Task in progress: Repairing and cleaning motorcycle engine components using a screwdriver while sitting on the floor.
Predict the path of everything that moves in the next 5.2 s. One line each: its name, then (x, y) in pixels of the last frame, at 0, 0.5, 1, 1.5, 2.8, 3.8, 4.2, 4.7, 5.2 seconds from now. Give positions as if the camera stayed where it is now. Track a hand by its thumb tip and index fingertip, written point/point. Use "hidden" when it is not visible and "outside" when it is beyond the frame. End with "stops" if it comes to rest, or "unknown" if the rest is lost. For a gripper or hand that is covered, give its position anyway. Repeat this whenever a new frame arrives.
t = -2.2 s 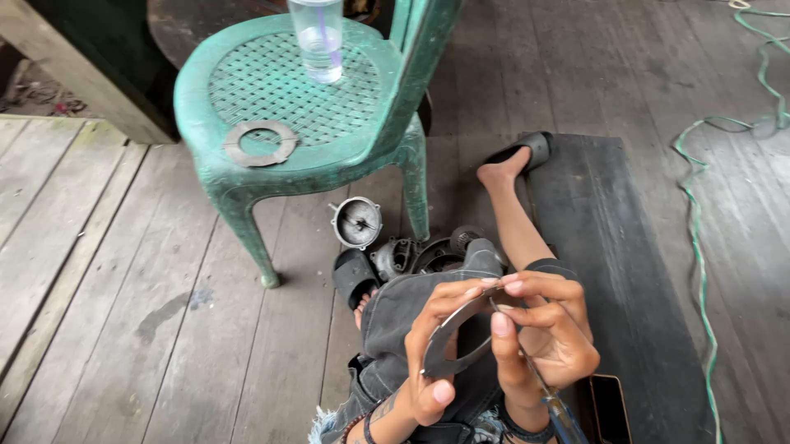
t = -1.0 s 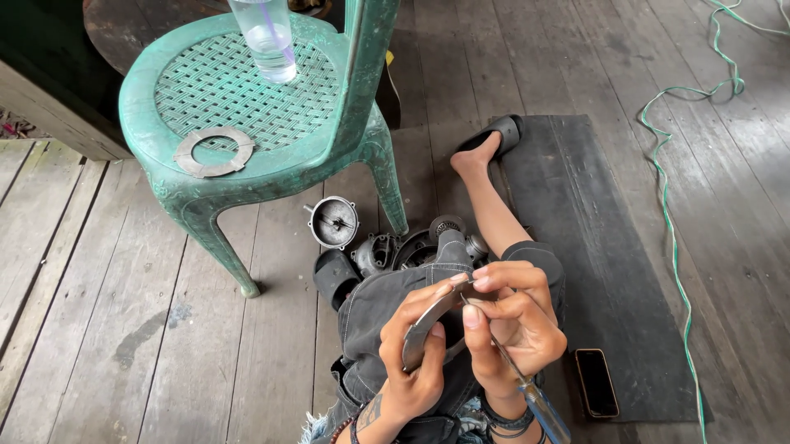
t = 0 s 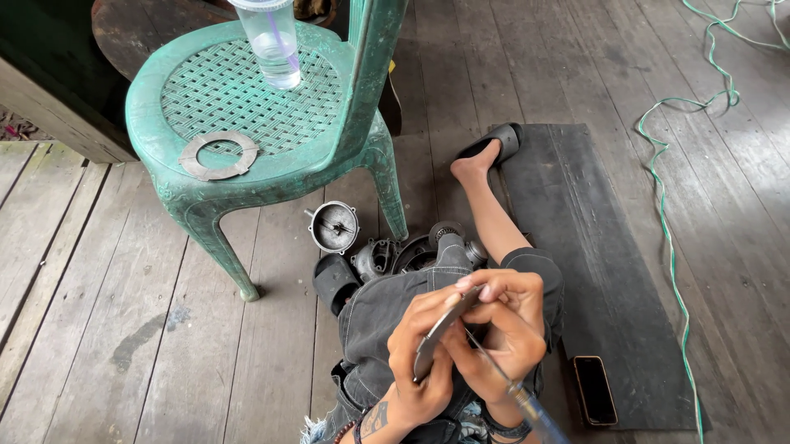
flat metal ring plate: (447, 331) (437, 318) (430, 321) (425, 321) (433, 321) stops
blue-handled screwdriver: (507, 380) (541, 373) (512, 363) (499, 365) (493, 370) (497, 367) stops
left hand: (452, 337)/(460, 304) (431, 323)/(423, 271) (428, 325)/(422, 271) (423, 318)/(415, 272) (428, 319)/(428, 281) stops
right hand: (443, 321)/(465, 328) (502, 311)/(510, 305) (467, 324)/(455, 313) (456, 324)/(455, 313) (453, 318)/(460, 321) (454, 315)/(458, 316) (455, 315)/(461, 319) (455, 319)/(463, 321) (454, 314)/(458, 313)

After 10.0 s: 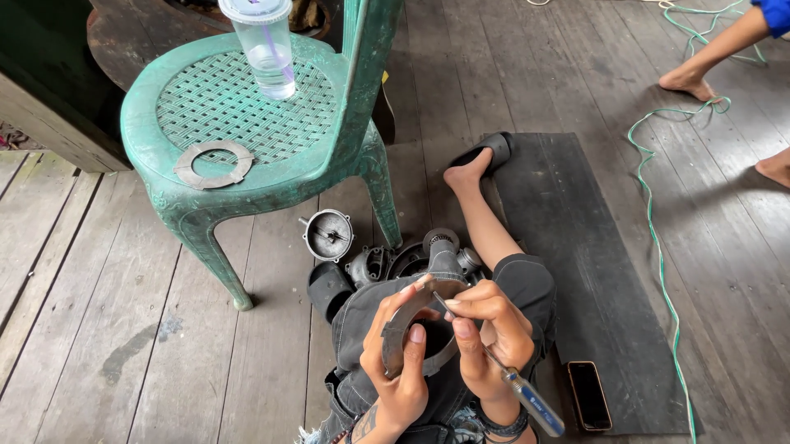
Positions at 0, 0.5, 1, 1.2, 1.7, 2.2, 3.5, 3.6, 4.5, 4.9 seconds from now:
right hand: (451, 318)/(450, 314) (447, 318)/(451, 310) (448, 316)/(454, 313) (445, 317)/(453, 316) (455, 315)/(461, 321) stops

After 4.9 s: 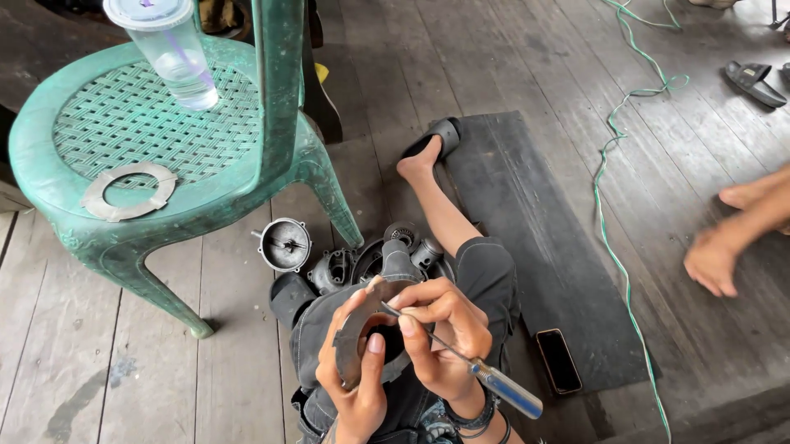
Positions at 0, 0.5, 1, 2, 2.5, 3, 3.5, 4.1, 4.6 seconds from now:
blue-handled screwdriver: (460, 355) (467, 356) (469, 356) (468, 356) (465, 365) (463, 361) (452, 373) (454, 379) (458, 371)
left hand: (379, 341)/(366, 297) (383, 332)/(378, 290) (384, 333)/(376, 290) (383, 339)/(376, 293) (347, 334)/(362, 280) (365, 344)/(386, 306) (354, 333)/(382, 332) (369, 334)/(378, 328) (364, 337)/(389, 322)

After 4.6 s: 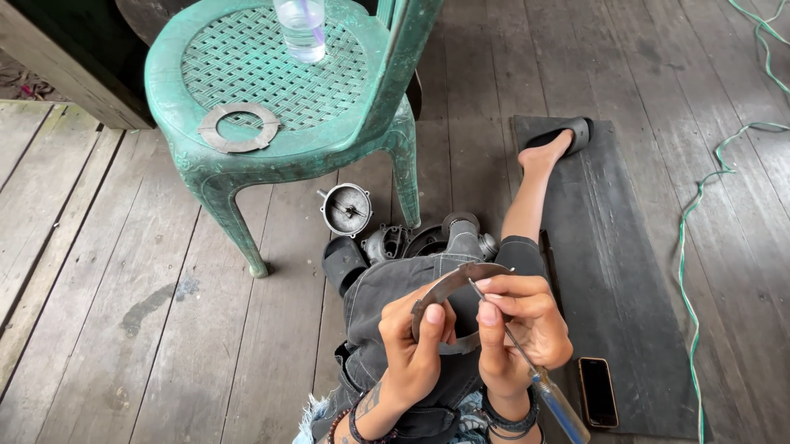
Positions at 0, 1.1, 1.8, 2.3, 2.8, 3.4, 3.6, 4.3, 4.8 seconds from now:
blue-handled screwdriver: (528, 360) (541, 367) (543, 363) (544, 362) (543, 361) (543, 363) (538, 367) (545, 359) (543, 360)

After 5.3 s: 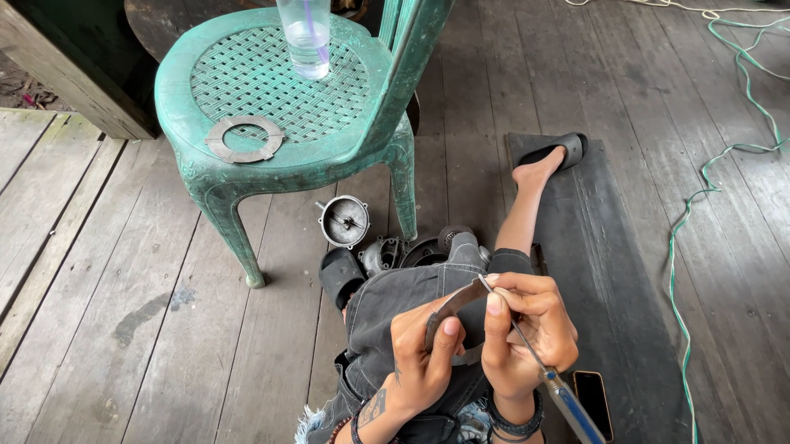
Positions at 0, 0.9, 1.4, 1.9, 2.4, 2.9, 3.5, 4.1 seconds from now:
blue-handled screwdriver: (541, 364) (532, 371) (523, 372) (519, 373) stops
left hand: (458, 318)/(476, 296) (454, 314)/(471, 295) (453, 314)/(472, 300) (452, 313)/(471, 299) (452, 315)/(472, 303) (452, 315)/(471, 298) (451, 315)/(457, 339) (449, 316)/(458, 339)
right hand: (491, 296)/(502, 303) (486, 307)/(495, 316) (481, 311)/(489, 315) (478, 312)/(489, 319) (480, 312)/(488, 319) (480, 310)/(488, 319) (475, 315)/(486, 327) (476, 313)/(487, 328)

